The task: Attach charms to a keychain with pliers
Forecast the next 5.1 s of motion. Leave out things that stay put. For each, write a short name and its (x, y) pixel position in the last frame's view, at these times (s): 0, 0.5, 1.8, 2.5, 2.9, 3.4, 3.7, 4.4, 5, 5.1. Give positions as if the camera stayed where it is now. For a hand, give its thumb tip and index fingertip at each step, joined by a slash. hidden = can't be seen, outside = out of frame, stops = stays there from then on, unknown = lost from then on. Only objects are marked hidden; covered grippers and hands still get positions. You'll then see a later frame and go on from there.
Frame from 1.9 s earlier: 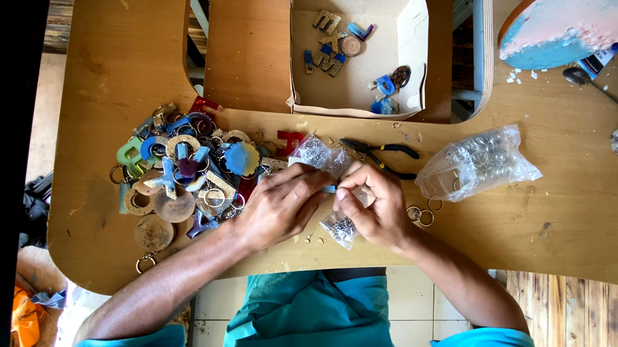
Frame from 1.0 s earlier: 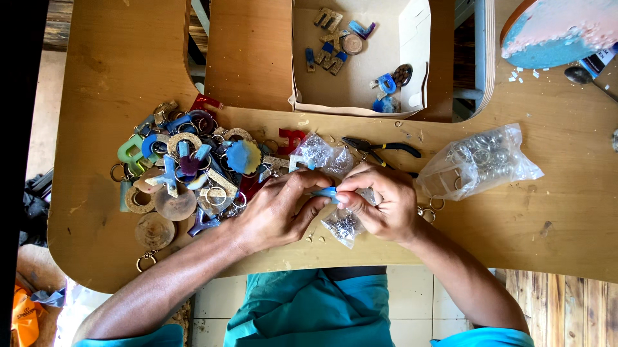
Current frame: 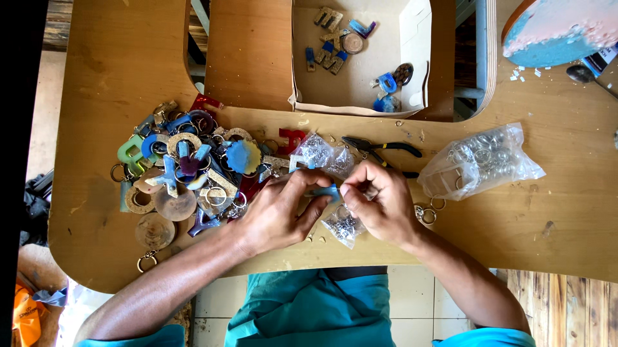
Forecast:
blue resin letter charm: (326, 193) (324, 194) (322, 202) (323, 215) (323, 213) (323, 212) (328, 206) (322, 194) (327, 190) (327, 191)
tiny metal screw eye pin: hidden hidden (335, 197) (333, 212) (334, 211) hidden hidden hidden hidden hidden
left hand: (326, 200)/(329, 182) (325, 198)/(328, 185) (323, 209)/(325, 190) (324, 220)/(328, 201) (324, 220)/(329, 202) (325, 217)/(328, 200) (327, 211)/(331, 201) (332, 199)/(334, 178) (325, 190)/(346, 182) (326, 191)/(345, 183)
right hand: (342, 191)/(345, 195) (342, 195)/(341, 196) (339, 203)/(336, 201) (338, 212)/(338, 211) (339, 214)/(337, 209) (341, 216)/(337, 215) (341, 208)/(341, 205) (346, 191)/(344, 193) (341, 195)/(343, 193) (341, 197)/(341, 195)

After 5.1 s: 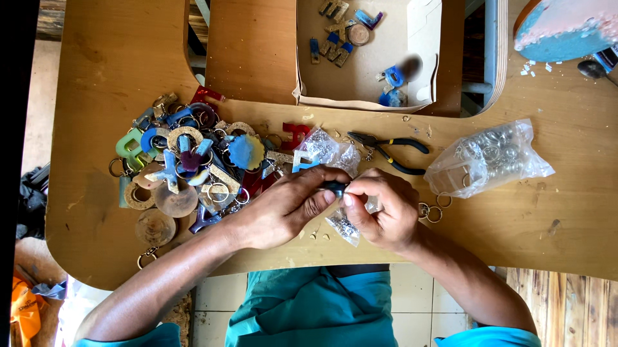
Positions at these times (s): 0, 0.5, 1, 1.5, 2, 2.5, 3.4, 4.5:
blue resin letter charm: (333, 188) (335, 194) (333, 196) (335, 198) (333, 194) (333, 201) (334, 202) (337, 215)
left hand: (332, 188)/(352, 180) (340, 203)/(349, 169) (333, 205)/(352, 178) (333, 208)/(350, 182) (326, 199)/(353, 185) (331, 207)/(355, 196) (329, 201)/(356, 181) (329, 203)/(357, 193)
right hand: (348, 194)/(348, 192) (349, 194)/(347, 198) (349, 202)/(345, 197) (347, 203)/(346, 200) (344, 212)/(343, 205) (348, 216)/(343, 216) (348, 210)/(348, 207) (361, 227)/(354, 198)

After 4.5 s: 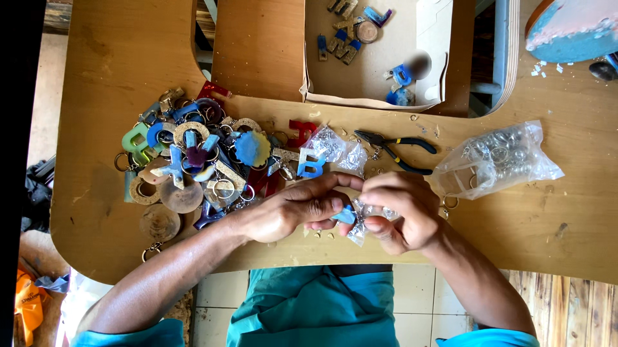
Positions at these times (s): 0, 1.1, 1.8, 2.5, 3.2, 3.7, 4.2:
blue resin letter charm: (343, 214) (328, 199) (326, 197) (324, 195) (322, 193) (322, 197) (325, 200)
left hand: (335, 201)/(363, 192) (333, 174)/(336, 185) (335, 173)/(336, 185) (332, 170)/(333, 183) (326, 165)/(327, 183) (328, 165)/(330, 185) (332, 169)/(333, 187)
right hand: (368, 226)/(361, 197) (358, 192)/(347, 195) (348, 188)/(342, 189) (345, 188)/(344, 185) (347, 187)/(341, 184) (353, 201)/(341, 196) (350, 204)/(345, 200)

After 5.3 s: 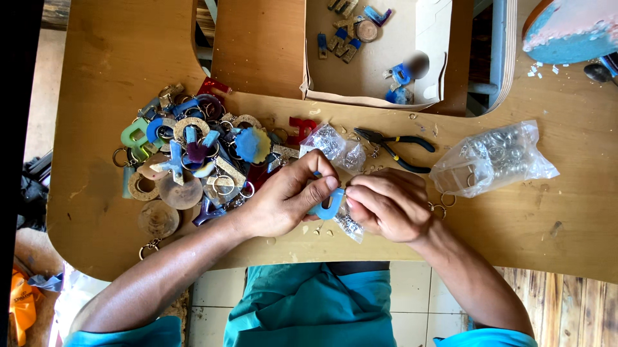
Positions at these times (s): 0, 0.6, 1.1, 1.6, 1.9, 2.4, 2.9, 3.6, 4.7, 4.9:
blue resin letter charm: (326, 202) (322, 193) (323, 188) (323, 191) (321, 186) (323, 191) (325, 191) (324, 192) (329, 187) (331, 186)
left hand: (334, 181)/(331, 189) (327, 168)/(329, 183) (326, 164)/(328, 179) (328, 166)/(328, 179) (325, 161)/(328, 176) (329, 163)/(330, 178) (331, 165)/(332, 178) (329, 165)/(330, 179) (329, 171)/(334, 175) (332, 170)/(349, 172)
right hand: (347, 203)/(347, 194) (349, 189)/(342, 188) (347, 181)/(340, 176) (342, 186)/(343, 185) (351, 180)/(340, 178) (346, 186)/(344, 184) (346, 184)/(344, 183) (347, 182)/(342, 181) (352, 176)/(348, 172) (386, 156)/(393, 127)

